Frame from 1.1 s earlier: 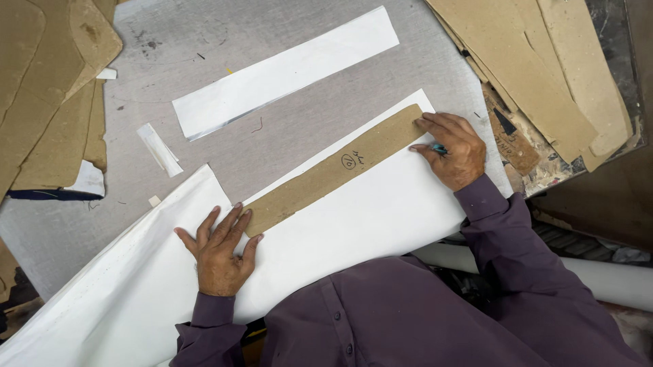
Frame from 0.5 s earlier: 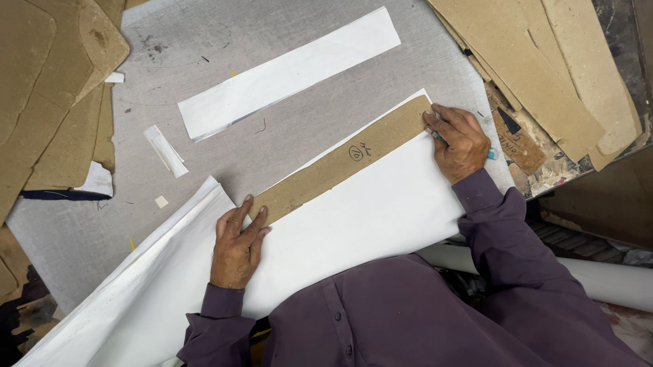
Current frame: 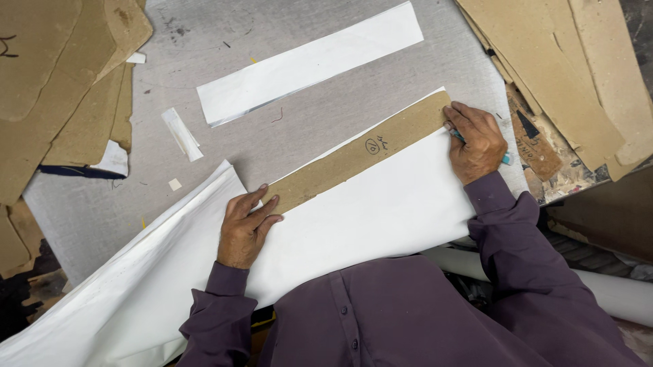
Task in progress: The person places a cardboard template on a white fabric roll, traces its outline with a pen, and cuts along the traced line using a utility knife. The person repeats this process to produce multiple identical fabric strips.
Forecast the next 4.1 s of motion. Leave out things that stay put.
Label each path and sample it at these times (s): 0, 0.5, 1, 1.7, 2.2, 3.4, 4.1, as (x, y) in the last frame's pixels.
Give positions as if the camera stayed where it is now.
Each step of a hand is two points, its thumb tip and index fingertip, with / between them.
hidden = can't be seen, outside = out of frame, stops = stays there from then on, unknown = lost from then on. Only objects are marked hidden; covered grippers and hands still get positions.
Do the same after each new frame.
teal pen: (473, 144) (467, 140) (379, 142) (252, 146) (254, 143) (317, 194) (436, 134)
left hand: (282, 221)/(279, 200) (280, 216)/(277, 195) (313, 207)/(308, 185) (319, 192)/(309, 180) (322, 192)/(313, 179) (304, 179)/(326, 163) (299, 183)/(309, 176)
right hand: (449, 120)/(447, 108) (448, 124)/(446, 114) (443, 94)/(438, 85) (284, 190)/(271, 199) (280, 188)/(270, 187) (295, 211)/(277, 210) (417, 148)/(402, 149)

